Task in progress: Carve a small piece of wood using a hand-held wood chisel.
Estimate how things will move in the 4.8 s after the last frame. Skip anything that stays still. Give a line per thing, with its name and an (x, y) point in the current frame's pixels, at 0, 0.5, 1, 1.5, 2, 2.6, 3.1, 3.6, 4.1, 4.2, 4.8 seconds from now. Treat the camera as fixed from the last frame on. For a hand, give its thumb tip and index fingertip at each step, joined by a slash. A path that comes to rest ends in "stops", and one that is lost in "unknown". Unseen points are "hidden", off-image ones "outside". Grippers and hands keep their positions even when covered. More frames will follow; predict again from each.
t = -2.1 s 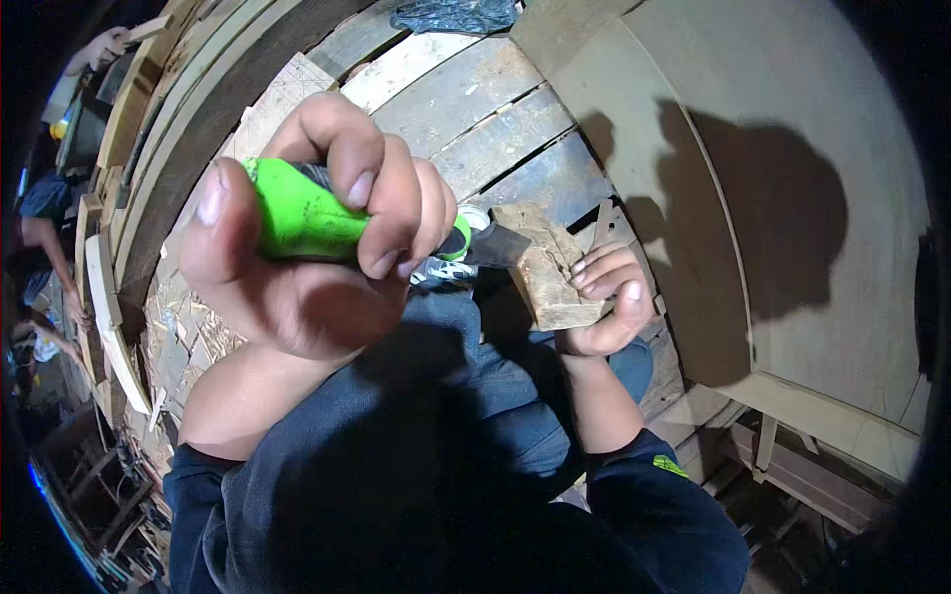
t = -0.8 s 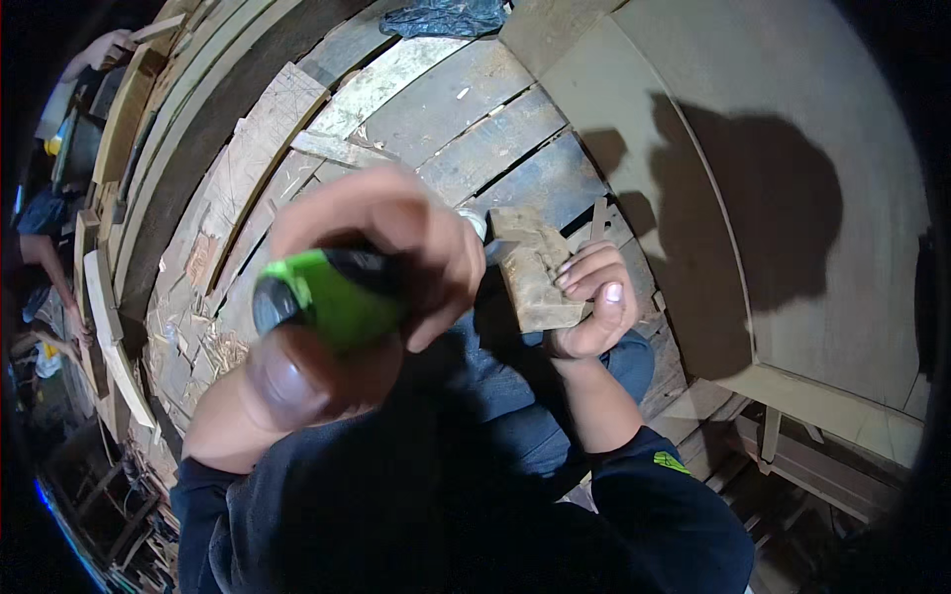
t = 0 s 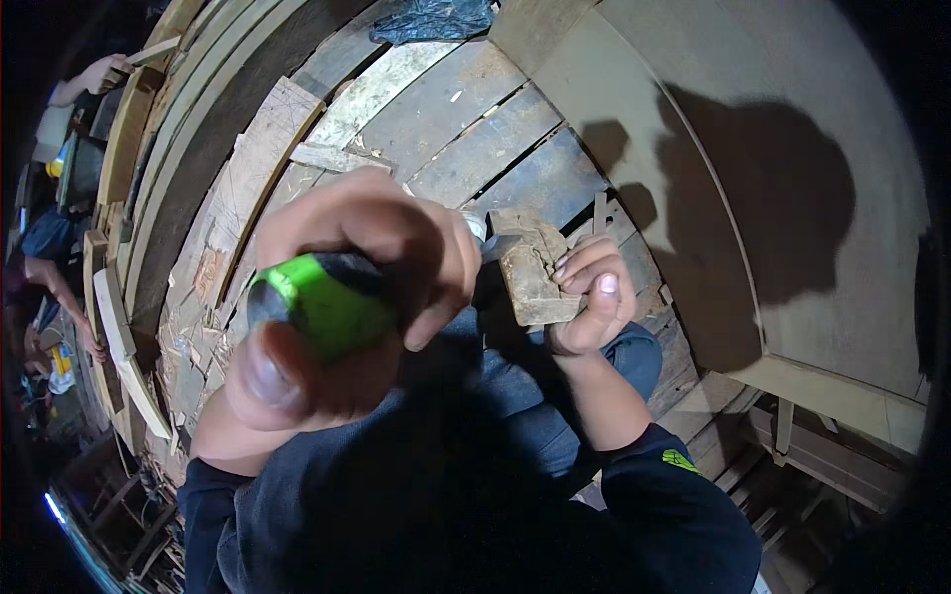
green-handled wood chisel: (364, 291) (377, 300) (292, 273) (337, 246) (362, 235) (378, 255) (395, 319) (320, 255) (382, 229) (374, 224) (410, 283)
left hand: (192, 361)/(406, 246) (251, 365)/(407, 320) (38, 382)/(139, 322) (93, 242)/(232, 248) (160, 187)/(291, 188) (154, 259)/(345, 244) (226, 450)/(438, 310) (28, 337)/(155, 313) (170, 184)/(318, 196) (170, 177)/(292, 178) (229, 434)/(427, 301)

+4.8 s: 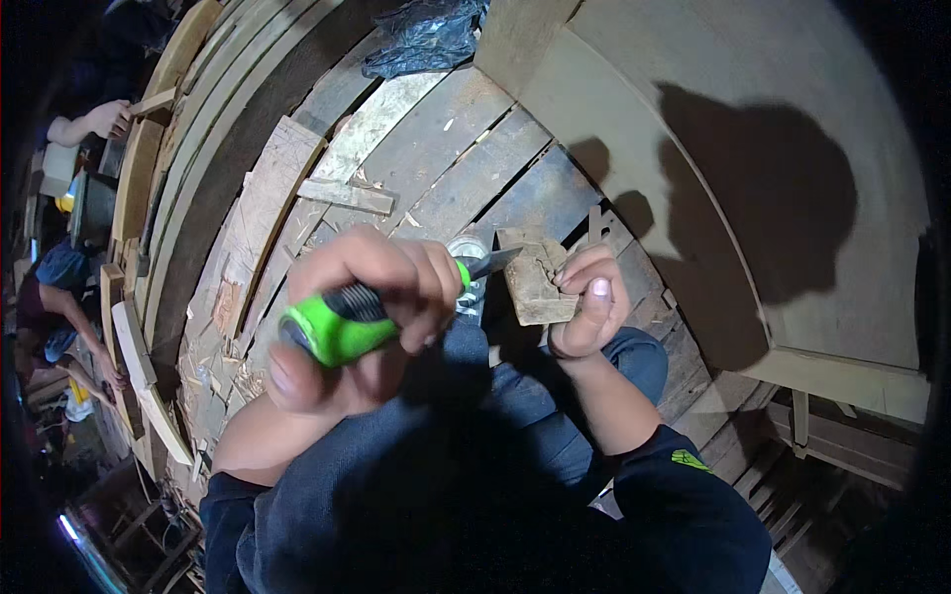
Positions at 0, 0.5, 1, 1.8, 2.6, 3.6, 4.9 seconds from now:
green-handled wood chisel: (398, 301) (395, 291) (412, 336) (426, 317) (501, 384) (456, 376) (498, 390)
left hand: (250, 427)/(418, 317) (209, 373)/(384, 292) (329, 494)/(453, 332) (284, 473)/(443, 332) (510, 561)/(543, 462) (456, 526)/(486, 428) (522, 528)/(529, 459)
right hand: (597, 276)/(570, 286) (596, 275)/(570, 286) (545, 299)/(554, 272) (531, 318)/(527, 291) (545, 302)/(547, 295) (535, 310)/(539, 293) (530, 319)/(535, 304)

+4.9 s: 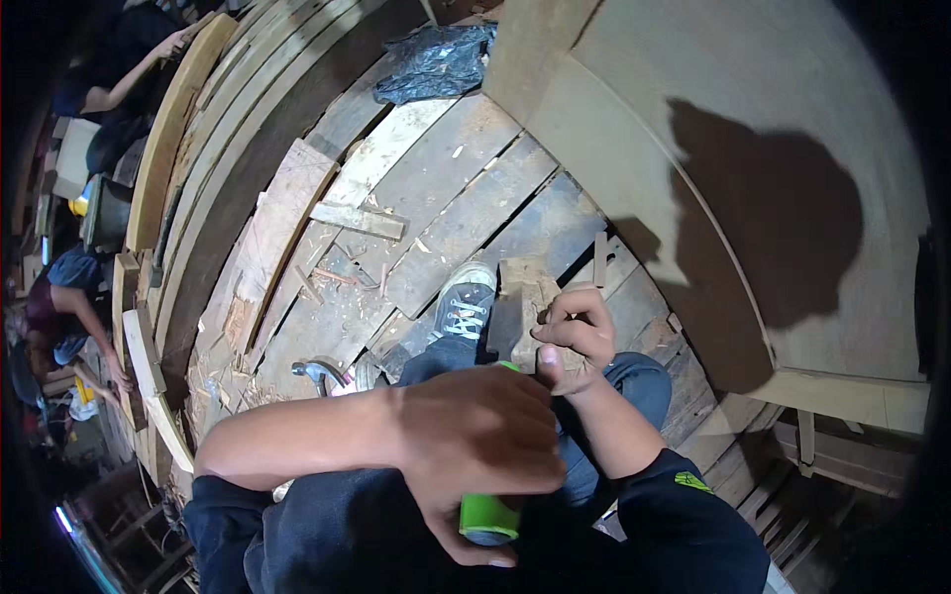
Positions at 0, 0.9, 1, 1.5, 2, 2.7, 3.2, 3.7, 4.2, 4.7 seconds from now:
green-handled wood chisel: (496, 416) (438, 381) (481, 416) (460, 409) (494, 333) (349, 331) (367, 330) (388, 312) (344, 300) (370, 309)
small piece of wood: (533, 307) (534, 309) (535, 309) (528, 307) (531, 309) (555, 297) (579, 275) (570, 280) (551, 312) (541, 313)
left hand: (517, 546)/(525, 481) (424, 479)/(476, 385) (481, 533)/(516, 443) (486, 498)/(492, 411) (525, 361)/(498, 348) (257, 348)/(374, 330) (294, 353)/(382, 336) (322, 293)/(386, 300) (183, 313)/(295, 310) (330, 317)/(416, 317)
right hand: (531, 347)/(536, 332) (536, 336)/(540, 321) (538, 334)/(540, 321) (535, 335)/(543, 319) (518, 353)/(528, 336) (618, 305)/(605, 298) (693, 256)/(660, 266) (694, 262)/(646, 253) (623, 307)/(602, 318) (604, 305)/(579, 310)

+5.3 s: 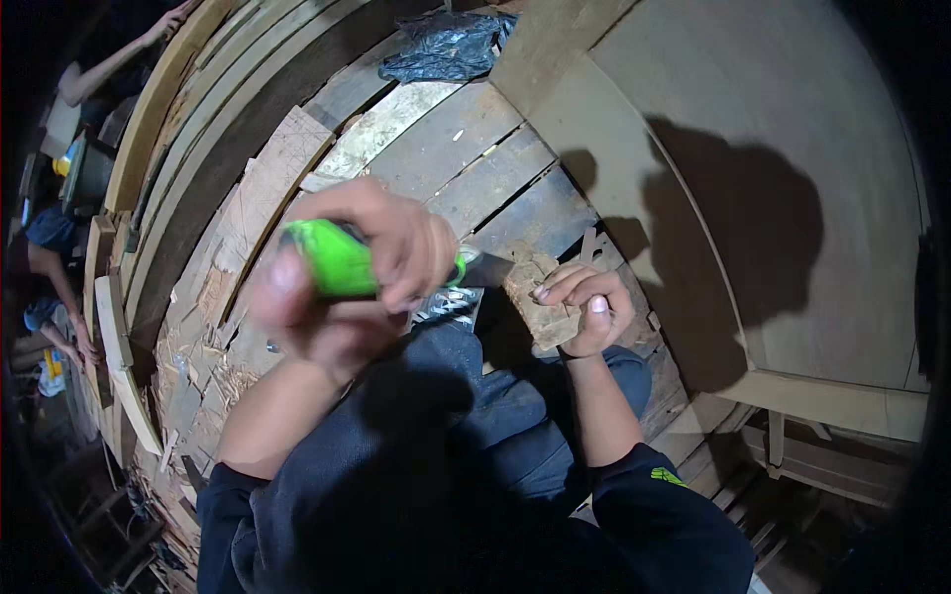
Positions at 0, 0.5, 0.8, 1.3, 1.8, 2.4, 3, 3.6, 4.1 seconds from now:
green-handled wood chisel: (398, 264) (405, 265) (437, 275) (427, 262) (460, 277) (451, 269) (388, 263) (346, 270) (420, 298)
left hand: (251, 258)/(377, 276) (236, 306)/(364, 293) (330, 292)/(431, 295) (372, 265)/(434, 274) (456, 266)/(485, 281) (429, 223)/(466, 274) (220, 244)/(372, 269) (201, 308)/(391, 284) (350, 302)/(439, 304)
right hand: (596, 294)/(572, 296) (593, 299)/(572, 304) (594, 298)/(571, 300) (592, 301)/(571, 306) (610, 302)/(588, 298) (609, 302)/(588, 297) (618, 297)/(596, 292) (620, 297)/(599, 292) (610, 297)/(592, 291)

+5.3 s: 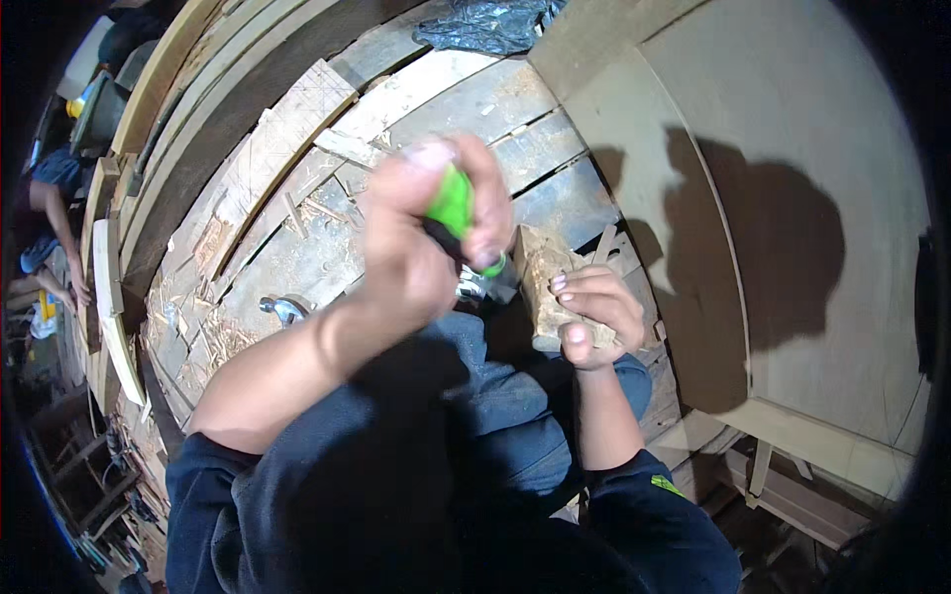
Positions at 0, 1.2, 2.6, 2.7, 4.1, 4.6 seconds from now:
green-handled wood chisel: (464, 230) (476, 254) (108, 438) (102, 466) (156, 504) outside
small piece of wood: (553, 290) (567, 289) (718, 474) (704, 532) (620, 432) (522, 431)
left hand: (389, 135)/(471, 219) (418, 180)/(484, 252) (65, 479)/(74, 453) unknown
right hand: (564, 319)/(568, 296) (579, 306)/(579, 291) (775, 529)/(755, 529) (761, 563)/(740, 570) (749, 465)/(708, 465) (483, 426)/(566, 265)

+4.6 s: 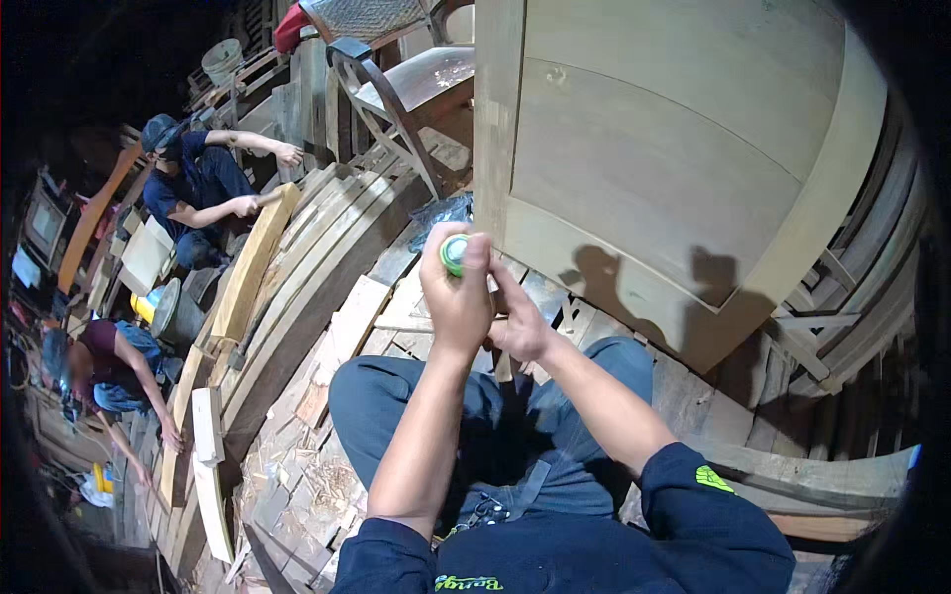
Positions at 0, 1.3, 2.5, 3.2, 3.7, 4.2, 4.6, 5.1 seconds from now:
green-handled wood chisel: (459, 257) (515, 276) (452, 273) (508, 278) (517, 284) (518, 282) (500, 300) (512, 306)
small piece of wood: (502, 327) (540, 325) (515, 320) (495, 335) (500, 340) stops
left hand: (485, 234)/(480, 241) (402, 516)/(411, 520) (338, 531)/(347, 534) (324, 387)/(350, 389) (345, 409)/(356, 405) (365, 495)/(375, 488) (367, 488)/(384, 485) (374, 501)/(394, 497)
right hand: (483, 325)/(473, 254) (508, 284)/(508, 262) (455, 295)/(463, 264) (490, 281)/(496, 273) (499, 291)/(505, 281) (501, 288)/(505, 279) (492, 311)/(502, 291) (504, 313)/(516, 296)

